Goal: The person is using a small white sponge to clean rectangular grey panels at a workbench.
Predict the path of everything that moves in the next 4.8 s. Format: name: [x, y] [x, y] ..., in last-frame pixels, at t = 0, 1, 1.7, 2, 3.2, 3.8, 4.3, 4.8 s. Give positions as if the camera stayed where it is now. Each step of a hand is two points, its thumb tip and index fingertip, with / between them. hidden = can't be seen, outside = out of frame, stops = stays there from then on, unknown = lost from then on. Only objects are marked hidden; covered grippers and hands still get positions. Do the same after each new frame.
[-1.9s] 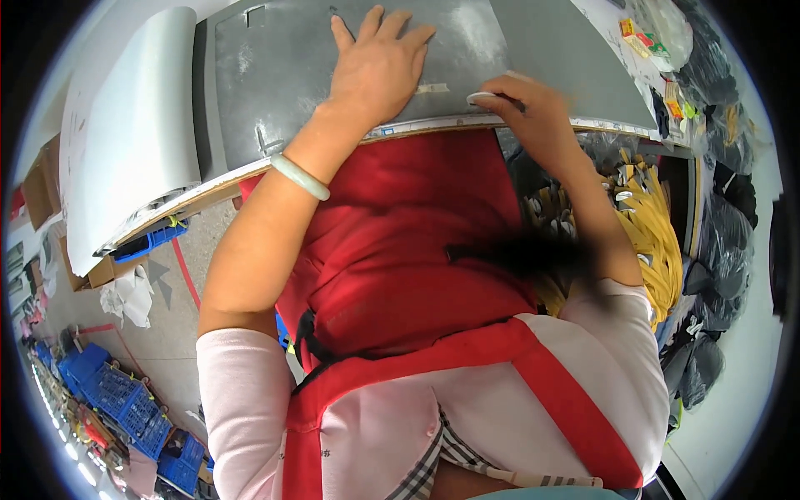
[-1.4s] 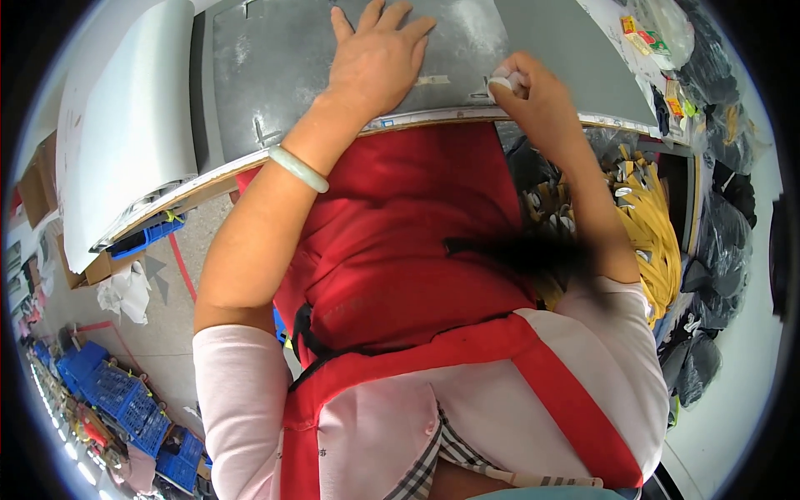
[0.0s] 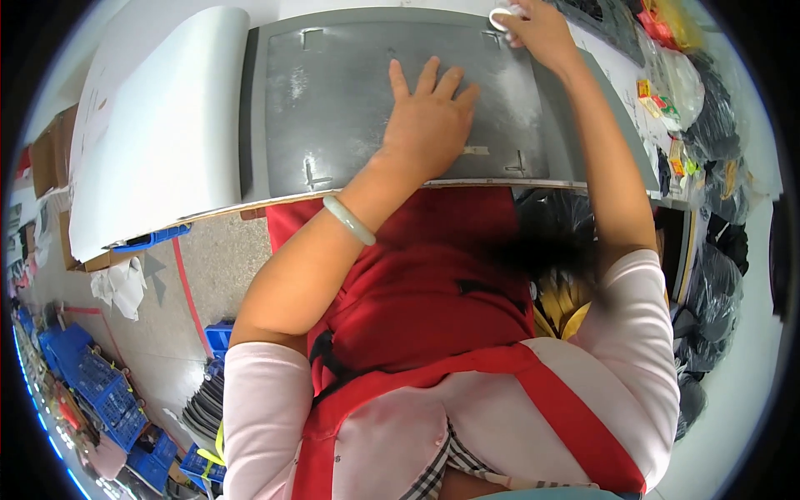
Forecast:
small white disc (chalk or sponge): [501, 18] [324, 30] [327, 149] [332, 145] [557, 57] hidden hidden hidden
grey slotted template panel: [400, 100] [400, 93] [427, 95] [425, 91] [421, 92] [430, 60] stops
grey sheet with white backing: [559, 131] [559, 131] [559, 131] [559, 131] [559, 131] [478, 153] [469, 150] [464, 153]
left hand: [463, 114]/[470, 85] [486, 115]/[484, 81] [494, 114]/[489, 85] [486, 114]/[488, 85] [474, 102]/[479, 79] [414, 173]/[411, 153] [402, 170]/[405, 151] [397, 171]/[405, 157]
right hand: [498, 17]/[505, 19] [321, 17]/[325, 20] [318, 150]/[327, 146] [335, 154]/[336, 139] [557, 55]/[556, 54] [582, 26]/[549, 9] [552, 26]/[537, 16] [550, 33]/[534, 25]

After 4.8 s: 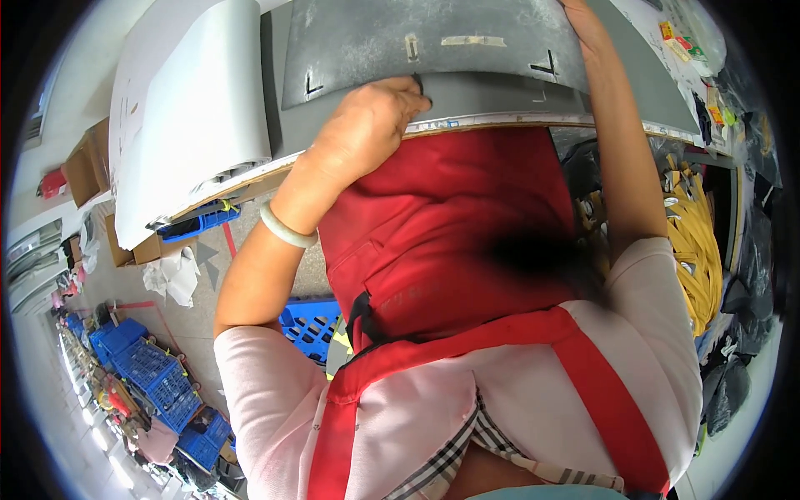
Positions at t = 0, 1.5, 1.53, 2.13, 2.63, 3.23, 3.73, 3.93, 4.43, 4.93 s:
small white disc (chalk or sponge): hidden outside outside [630, 37] [610, 21] [554, 12] [548, 15] [550, 17] [559, 22] [548, 22]
grey slotted template panel: [431, 19] [456, 12] [452, 16] [491, 14] [489, 28] [430, 42] [425, 52] [424, 53] [432, 54] [429, 59]
grey sheet with white backing: [481, 94] [359, 111] [351, 113] [253, 37] [209, 113] [201, 104] stops
left hand: [416, 117]/[423, 104] [580, 73]/[587, 63] [571, 76]/[577, 65] [95, 85]/[83, 107] [140, 208]/[132, 230] [364, 131]/[356, 109] [356, 140]/[346, 122] [354, 140]/[346, 124] stops
right hand: outside outside outside [611, 24]/[577, 13] [606, 23]/[582, 19] [556, 8]/[557, 11] [553, 7]/[552, 12] [553, 9]/[553, 13] [557, 8]/[556, 13] [549, 9]/[548, 14]

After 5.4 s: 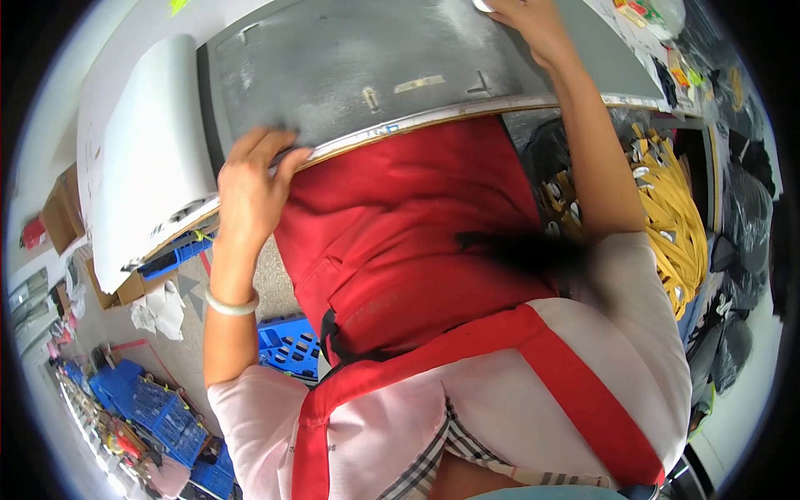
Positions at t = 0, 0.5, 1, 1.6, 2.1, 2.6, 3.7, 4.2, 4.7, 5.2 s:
small white disc (chalk or sponge): [482, 4] [498, 2] [486, 85] [504, 85] outside outside [254, 24] [270, 29] [288, 125] [293, 137]
grey slotted template panel: [360, 60] [361, 59] [365, 64] [360, 68] [359, 58] [360, 63] [355, 64] [355, 60] [381, 52] [382, 48]
left hand: [303, 150]/[292, 138] [425, 44]/[422, 39] [424, 43]/[424, 24] [421, 41]/[419, 19] [424, 50]/[423, 27] [420, 50]/[422, 29] [438, 54]/[426, 20] [439, 48]/[428, 15] [451, 48]/[438, 24] [444, 44]/[440, 24]
right hand: outside/[488, 3] [502, 3]/[499, 3] [490, 84]/[491, 78] [497, 76]/[497, 62] outside outside [252, 21]/[263, 14] [266, 28]/[272, 23] [280, 130]/[290, 127] [299, 121]/[308, 104]

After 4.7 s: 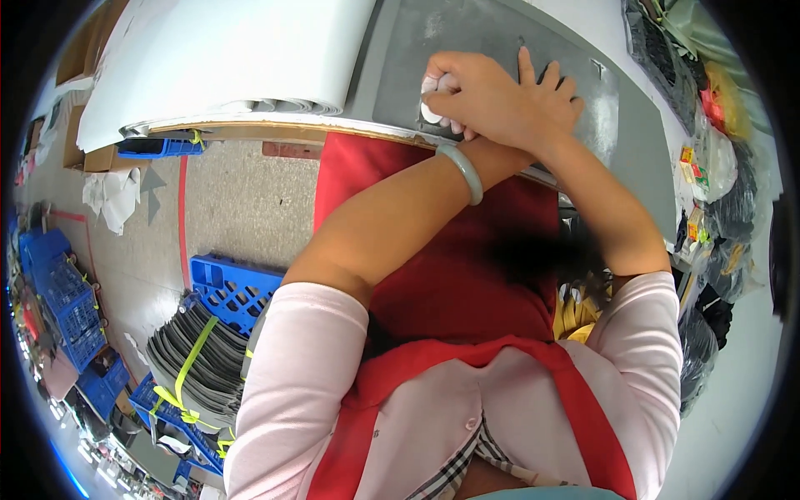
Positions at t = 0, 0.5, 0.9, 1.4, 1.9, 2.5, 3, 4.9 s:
small white disc (chalk or sponge): [431, 100] [425, 113] [536, 61] [607, 89] [603, 83] hidden hidden [646, 121]
grey slotted template panel: [512, 87] [513, 84] [506, 88] [504, 85] [520, 87] [583, 55] [561, 61] [534, 96]
grey sheet with white backing: [641, 150] [641, 150] [641, 150] [641, 150] [641, 150] [583, 139] [575, 139] [248, 26]
left hand: [570, 127]/[571, 101] [564, 119]/[569, 101] [565, 113]/[571, 92] [556, 112]/[561, 95] [565, 113]/[576, 98] [503, 154]/[510, 137] [498, 145]/[519, 134] [96, 111]/[74, 113]
right hand: [424, 100]/[428, 102] [446, 105]/[459, 96] [526, 70]/[523, 61] [607, 88]/[605, 90] [618, 85]/[608, 79] [706, 87]/[689, 66] [690, 84]/[670, 61] [634, 108]/[618, 97]

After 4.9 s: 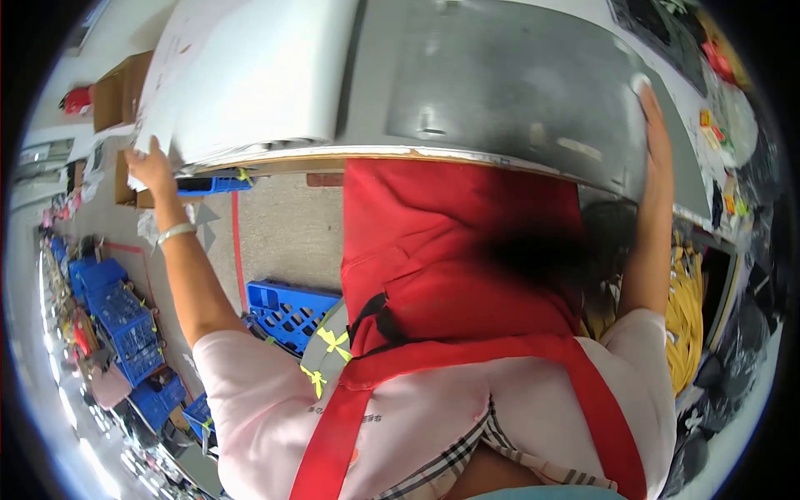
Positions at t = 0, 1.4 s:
small white disc (chalk or sponge): [640, 84] [599, 80]
grey slotted template panel: [525, 87] [496, 91]
grey sheet with white backing: [250, 75] [271, 58]
left hand: [127, 166]/[106, 168] [410, 152]/[404, 137]
right hand: [623, 73]/[607, 66] [602, 77]/[601, 83]

